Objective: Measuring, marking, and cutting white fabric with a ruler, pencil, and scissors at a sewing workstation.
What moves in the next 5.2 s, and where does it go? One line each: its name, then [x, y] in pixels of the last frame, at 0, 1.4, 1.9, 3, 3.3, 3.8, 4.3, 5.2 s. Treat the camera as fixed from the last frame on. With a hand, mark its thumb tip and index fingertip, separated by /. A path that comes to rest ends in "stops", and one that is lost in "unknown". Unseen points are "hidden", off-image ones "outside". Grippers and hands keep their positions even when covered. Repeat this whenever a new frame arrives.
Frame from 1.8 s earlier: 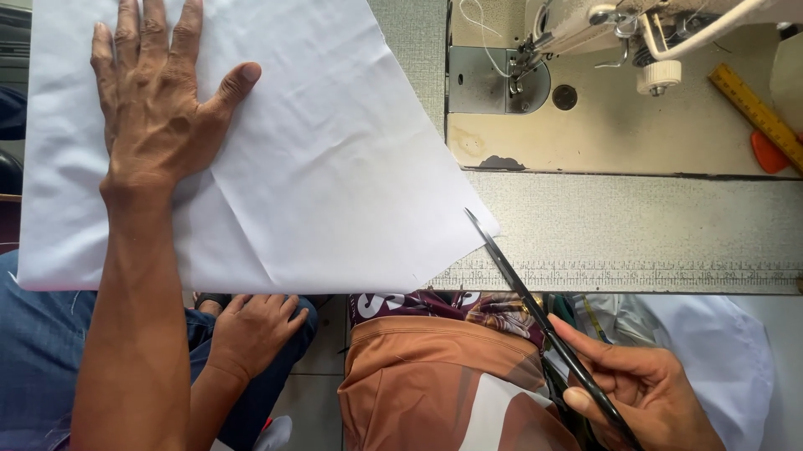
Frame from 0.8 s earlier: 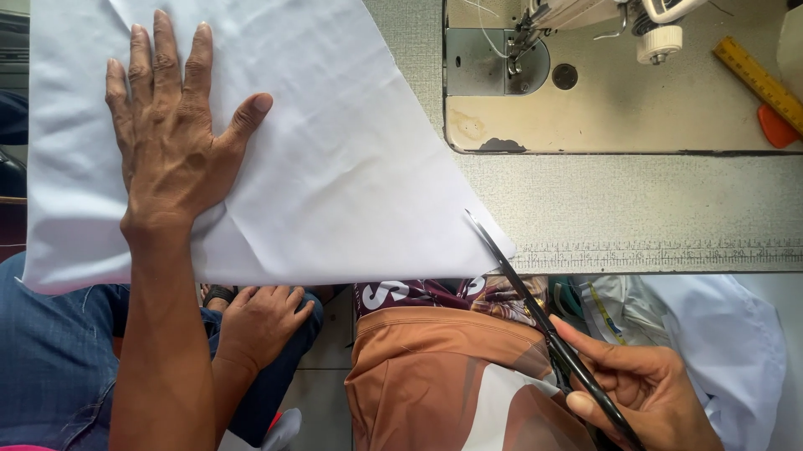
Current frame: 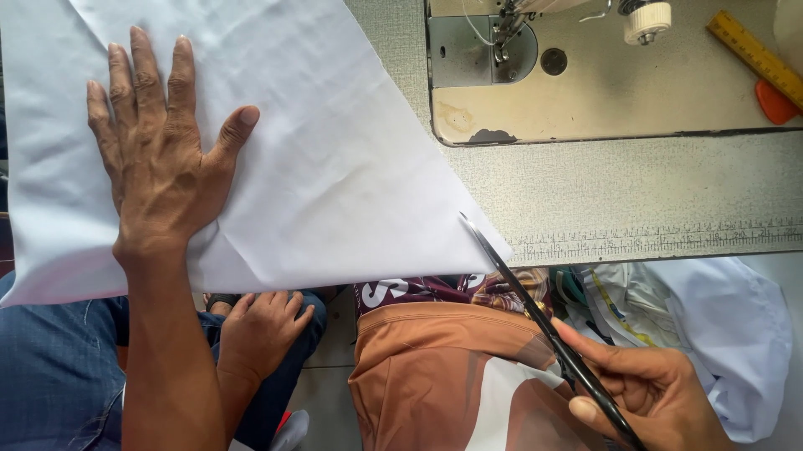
black-handled scissors: [550, 333] [540, 319] [531, 311] [522, 305] [519, 303] [512, 295] stops
white fabric piece with a notch: [236, 150] [238, 150] [238, 148] [234, 137] [233, 138] stops
left hand: [252, 110]/[179, 35] [267, 134]/[193, 55] [273, 143]/[201, 66] [291, 169]/[218, 87] [294, 172]/[220, 91] [304, 184]/[228, 104] [309, 196]/[234, 114] [328, 217]/[249, 137]
right hand: [571, 411]/[557, 326] [556, 391]/[544, 309] [543, 384]/[535, 303] [526, 373]/[523, 292] [525, 369]/[520, 290] [520, 363]/[516, 283] [522, 359]/[517, 276] [515, 352]/[511, 275]

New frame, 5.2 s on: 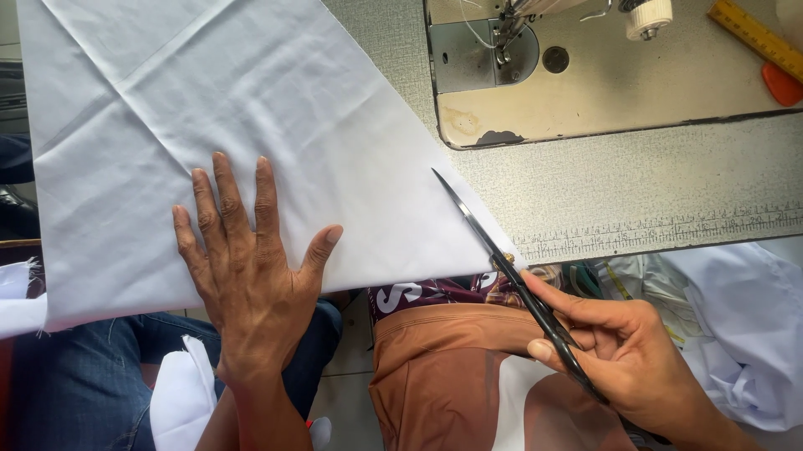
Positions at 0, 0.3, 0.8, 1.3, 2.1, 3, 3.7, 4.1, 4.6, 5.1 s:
black-handled scissors: [523, 289] [520, 287] [523, 289] [521, 286] [542, 308] [533, 305] [545, 320] [525, 295] [527, 302] [520, 294]
white fabric piece with a notch: [238, 158] [237, 154] [233, 156] [235, 156] [230, 173] [233, 165] [231, 159] [236, 161] stops
left hand: [339, 229]/[259, 156] [347, 239]/[270, 166] [358, 254]/[282, 181] [366, 267]/[291, 192] [319, 177]/[247, 95] [330, 188]/[256, 105] [338, 198]/[262, 113] [354, 210]/[265, 116] [358, 215]/[270, 120] [368, 227]/[281, 132]
right hand: [532, 352]/[523, 275] [531, 349]/[523, 272] [533, 350]/[523, 274] [529, 348]/[519, 269] [563, 369]/[547, 297] [545, 375]/[533, 293] [575, 393]/[549, 315] [538, 359]/[525, 279] [540, 370]/[530, 289] [532, 360]/[524, 283]

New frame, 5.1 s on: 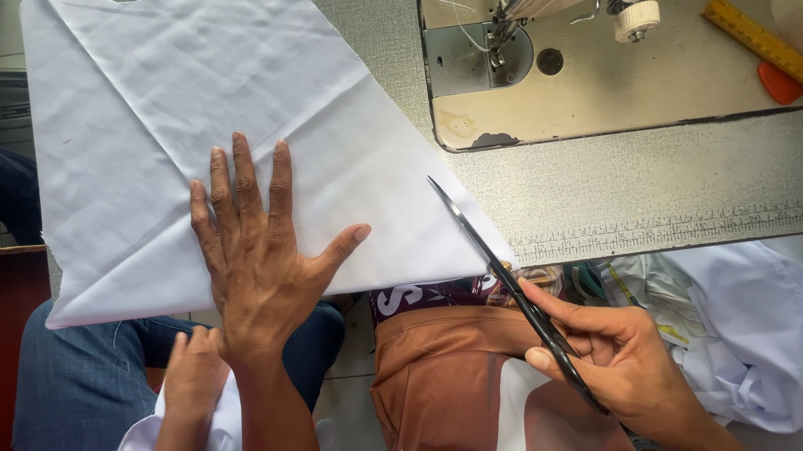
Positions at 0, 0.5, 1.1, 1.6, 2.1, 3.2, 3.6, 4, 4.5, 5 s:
black-handled scissors: [519, 296] [517, 291] [515, 289] [510, 284] [507, 279] [508, 288] [508, 292] [508, 294] [502, 288] [503, 283]
white fabric piece with a notch: [236, 163] [237, 162] [239, 162] [240, 166] [242, 166] [249, 173] [248, 176] [248, 180] [248, 184] [255, 181]
left hand: [367, 230]/[279, 137] [374, 241]/[288, 147] [380, 249]/[291, 156] [387, 260]/[301, 167] [397, 273]/[310, 177] [352, 204]/[281, 122] [355, 206]/[284, 126] [360, 213]/[284, 131] [368, 223]/[291, 142] [378, 232]/[300, 150]
right hand: [531, 362]/[524, 284] [527, 354]/[519, 277] [522, 352]/[515, 276] [520, 349]/[510, 273] [518, 343]/[508, 268] [518, 351]/[509, 276] [519, 358]/[514, 280] [518, 361]/[512, 284] [512, 355]/[506, 278] [511, 349]/[505, 272]

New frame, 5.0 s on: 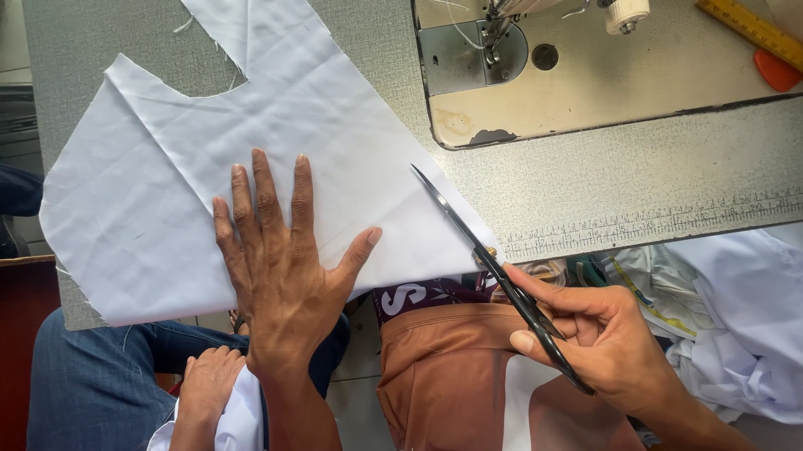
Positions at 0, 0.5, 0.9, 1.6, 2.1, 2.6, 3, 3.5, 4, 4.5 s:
white fabric piece with a notch: [256, 185] [260, 187] [261, 191] [265, 194] [277, 196] [282, 196] [288, 198] [291, 201] [294, 202] [299, 205]
left hand: [378, 232]/[299, 153] [383, 238]/[306, 159] [391, 246]/[312, 168] [345, 172]/[284, 111] [354, 184]/[299, 122] [356, 186]/[301, 124] [362, 195]/[308, 132] [367, 202]/[312, 139] [371, 209]/[317, 144] [378, 213]/[322, 149]

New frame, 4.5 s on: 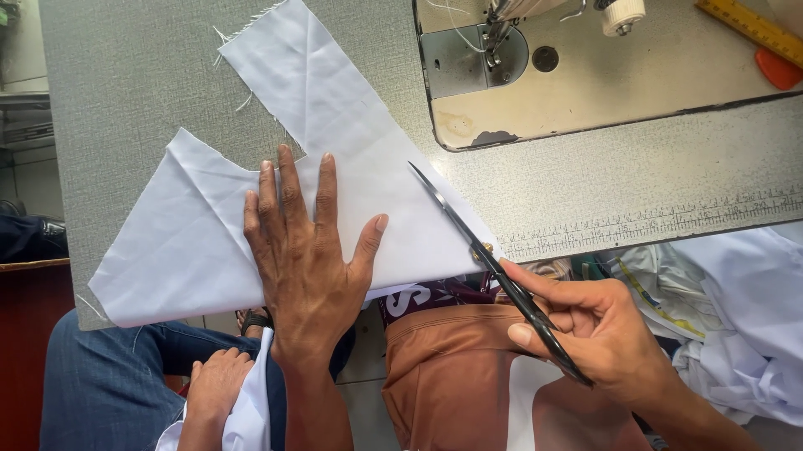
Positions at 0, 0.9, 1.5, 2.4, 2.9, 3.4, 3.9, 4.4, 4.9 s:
black-handled scissors: [499, 273] [492, 267] [491, 264] [490, 260] [481, 252] [483, 254] [483, 258] [478, 248] [482, 250]
white fabric piece with a notch: [305, 208] [311, 208] [316, 214] [324, 217] [330, 221] [334, 219] [345, 209] [348, 204] [354, 204]
left hand: [382, 216]/[327, 153] [392, 230]/[337, 166] [403, 240]/[347, 175] [413, 258]/[360, 192] [416, 265]/[365, 198] [359, 187]/[321, 127] [372, 196]/[334, 136] [376, 202]/[337, 143] [381, 208]/[341, 148]
right hand: [513, 335]/[503, 266] [503, 328]/[493, 261] [503, 323]/[493, 254] [500, 317]/[489, 251] [493, 309]/[481, 244] [492, 310]/[480, 244] [499, 317]/[484, 249] [490, 306]/[482, 240] [490, 305]/[482, 240]

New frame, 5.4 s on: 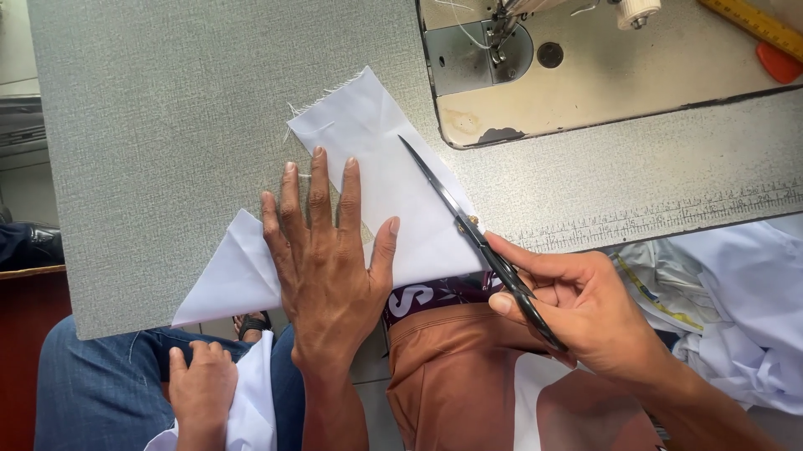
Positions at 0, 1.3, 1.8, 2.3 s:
black-handled scissors: [484, 247] [479, 234] [474, 225] [468, 215]
white fabric piece with a notch: [364, 212] [380, 211] stops
left hand: [392, 219]/[352, 158] [412, 238]/[370, 176] [417, 245]/[374, 181] [417, 246]/[376, 184]
right hand: [495, 304]/[484, 238] [485, 289]/[473, 221] [477, 279]/[471, 211] [469, 267]/[465, 203]

